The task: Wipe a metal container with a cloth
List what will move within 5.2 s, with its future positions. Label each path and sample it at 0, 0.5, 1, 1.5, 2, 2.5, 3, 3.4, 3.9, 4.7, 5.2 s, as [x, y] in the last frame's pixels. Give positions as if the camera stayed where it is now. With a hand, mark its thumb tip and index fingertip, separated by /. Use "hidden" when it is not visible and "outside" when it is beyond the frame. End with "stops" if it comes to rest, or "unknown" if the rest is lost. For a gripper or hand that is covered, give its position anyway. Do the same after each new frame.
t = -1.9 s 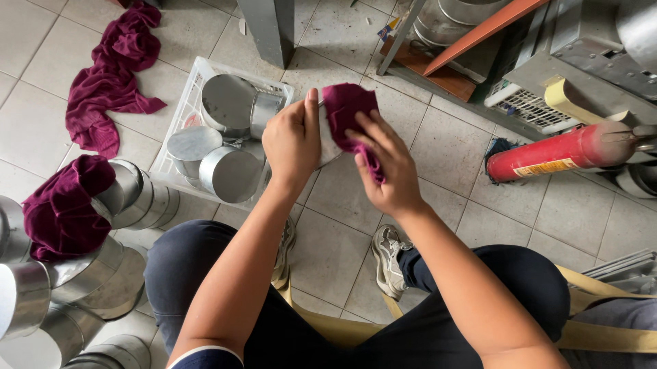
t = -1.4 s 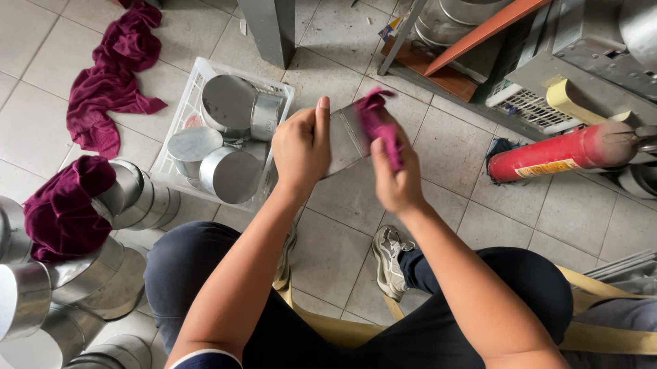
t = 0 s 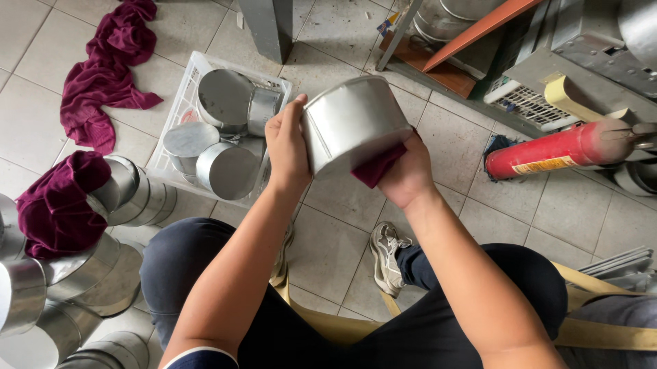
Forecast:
round metal container: [354, 125] [364, 144] [338, 129] [331, 109] [329, 110] [348, 133] [342, 142] [359, 141] [351, 139] [352, 136] [366, 132]
maroon cloth: [380, 166] [426, 108] [344, 119] [341, 121] [370, 118] [387, 113] [355, 117] [405, 116] [396, 114] [393, 147] [437, 107]
left hand: [305, 95]/[306, 131] [337, 101]/[336, 124] [317, 90]/[319, 137] [293, 83]/[308, 125] [268, 93]/[295, 113] [305, 103]/[317, 136] [318, 102]/[319, 146] [327, 106]/[319, 153] [320, 102]/[312, 148] [304, 97]/[301, 142] [324, 94]/[338, 99]
right hand: [394, 121]/[378, 117] [413, 113]/[402, 123] [340, 162]/[330, 130] [347, 176]/[338, 143] [353, 160]/[361, 125] [383, 137]/[391, 97] [354, 157]/[344, 129] [395, 116]/[385, 108] [385, 117]/[367, 128] [396, 116]/[376, 114] [421, 109]/[414, 111]

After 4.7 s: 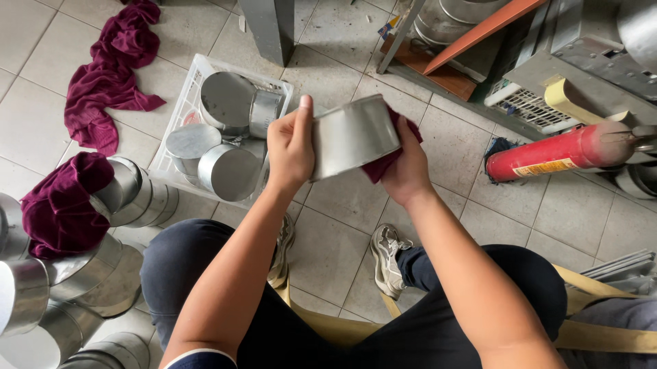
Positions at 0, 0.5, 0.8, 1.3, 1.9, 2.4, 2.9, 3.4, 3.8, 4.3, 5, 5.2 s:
round metal container: [352, 137] [366, 134] [369, 147] [335, 135] [346, 139] [340, 130] [345, 131] [331, 125] [327, 109] [329, 121] [366, 146] [336, 108]
maroon cloth: [393, 149] [437, 109] [424, 116] [345, 116] [386, 120] [366, 115] [390, 107] [382, 127] [340, 144] [358, 134] [362, 121] [340, 153]
left hand: [305, 99]/[302, 143] [324, 96]/[339, 101] [351, 128]/[343, 138] [307, 92]/[305, 131] [313, 98]/[309, 142] [310, 94]/[315, 127] [295, 104]/[311, 121] [278, 96]/[300, 115] [268, 83]/[292, 107] [275, 98]/[297, 120] [322, 117]/[334, 143] [273, 89]/[295, 105]
right hand: [396, 118]/[376, 116] [421, 111]/[413, 113] [406, 109]/[401, 140] [342, 166]/[331, 134] [389, 113]/[364, 139] [364, 154]/[369, 115] [386, 142]/[400, 97] [363, 157]/[372, 121] [333, 203]/[325, 163] [340, 183]/[340, 147] [336, 184]/[330, 140] [327, 214]/[315, 180]

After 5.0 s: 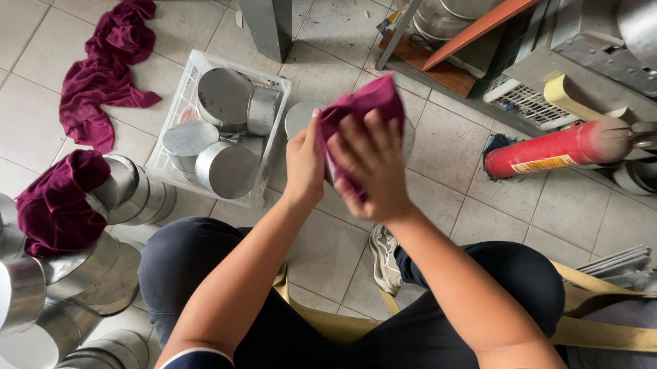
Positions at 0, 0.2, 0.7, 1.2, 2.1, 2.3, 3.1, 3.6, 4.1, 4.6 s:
round metal container: [364, 144] [334, 105] [353, 144] [372, 135] [330, 133] [339, 141] [329, 131] [328, 130] [365, 138] [356, 143]
maroon cloth: [360, 118] [338, 150] [364, 116] [428, 110] [330, 123] [369, 112] [351, 123] [351, 116] [430, 111] [386, 107]
left hand: [320, 114]/[332, 140] [270, 86]/[293, 102] [322, 112]/[330, 143] [314, 101]/[322, 135] [307, 96]/[303, 139] [317, 98]/[306, 145] [299, 90]/[293, 138] [294, 89]/[289, 137] [337, 106]/[338, 123] [344, 110]/[330, 138]
right hand: [334, 181]/[328, 137] [326, 211]/[313, 178] [356, 169]/[344, 130] [420, 104]/[394, 111] [331, 168]/[327, 140] [376, 129]/[368, 110] [362, 160]/[349, 138] [361, 157]/[348, 123] [417, 108]/[407, 122] [398, 112]/[394, 108]

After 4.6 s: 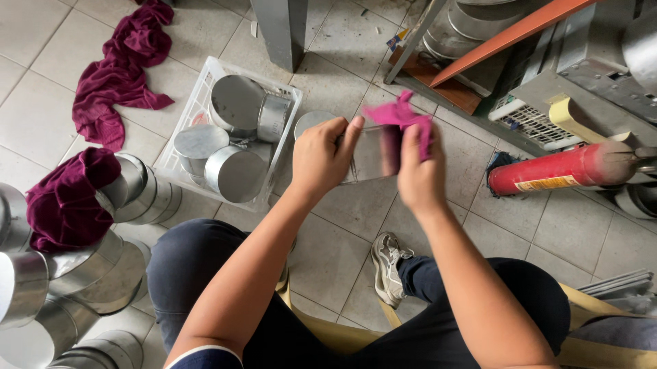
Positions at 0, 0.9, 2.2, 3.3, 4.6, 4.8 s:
round metal container: [370, 154] [361, 152] [347, 107] [350, 130] [355, 146] [364, 142]
maroon cloth: [400, 121] [398, 139] [344, 132] [368, 138] [396, 126] [369, 137]
left hand: [359, 121]/[343, 148] [338, 111]/[317, 149] [310, 105]/[327, 123] [315, 118]/[332, 132] [322, 129]/[336, 149] [323, 125]/[335, 144]
right hand: [412, 126]/[407, 122] [405, 134]/[390, 135] [341, 186]/[338, 152] [352, 182]/[360, 143] [388, 154]/[404, 118] [351, 187]/[355, 149]

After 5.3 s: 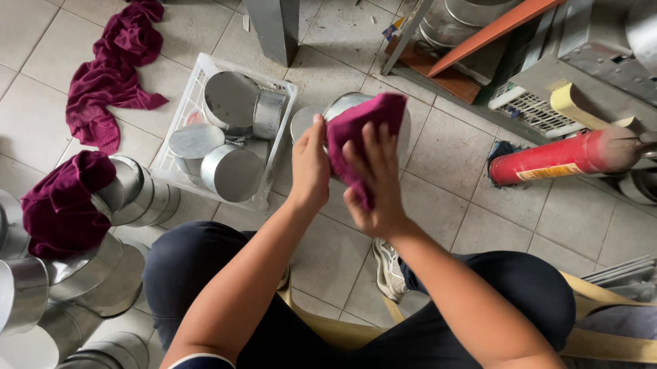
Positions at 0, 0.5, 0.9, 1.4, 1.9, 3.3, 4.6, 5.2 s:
round metal container: [364, 135] [366, 147] [363, 148] [357, 154] [372, 158] [379, 147] [365, 143] [355, 152]
maroon cloth: [364, 133] [384, 120] [400, 134] [389, 151] [437, 121] [437, 152] [391, 155] [360, 170]
left hand: [319, 120]/[334, 142] [333, 121]/[342, 150] [343, 123]/[330, 156] [332, 108]/[314, 152] [348, 113]/[348, 135] [323, 89]/[335, 102] [376, 155]/[371, 111] [364, 143]/[358, 111]
right hand: [345, 191]/[346, 145] [366, 174]/[364, 126] [391, 121]/[386, 101] [392, 125]/[367, 125] [423, 112]/[409, 126] [417, 134]/[418, 154] [407, 115]/[388, 122] [366, 172]/[356, 160]

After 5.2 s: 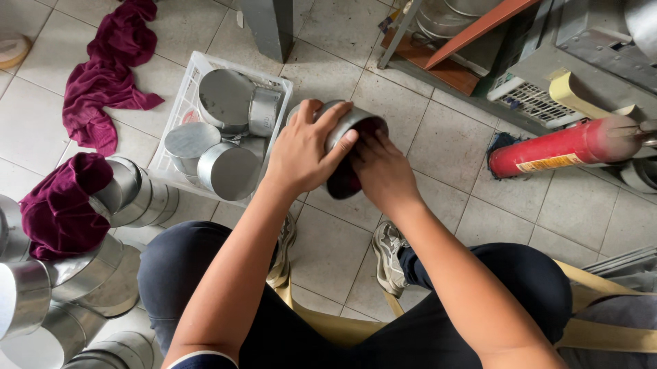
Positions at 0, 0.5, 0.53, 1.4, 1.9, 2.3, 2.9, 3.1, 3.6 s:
round metal container: [347, 146] [352, 136] [349, 132] [362, 138] [356, 134] [358, 140] [355, 127] [351, 134] [351, 133]
maroon cloth: [354, 164] [361, 156] [363, 151] [363, 148] [357, 149] [350, 182] [367, 168] [351, 173] [353, 179]
left hand: [356, 137]/[350, 104] [350, 125]/[342, 90] [347, 122]/[338, 88] [360, 135]/[352, 93] [351, 126]/[343, 88] [367, 142]/[359, 102] [364, 136]/[351, 90] [351, 129]/[342, 90] [360, 138]/[349, 96]
right hand: [361, 165]/[351, 154] [355, 130]/[347, 128] [364, 127]/[354, 126] [349, 161]/[346, 147] [352, 176]/[349, 155] [338, 182]/[345, 184] [371, 130]/[347, 129] [340, 189]/[341, 181] [343, 158]/[333, 152]

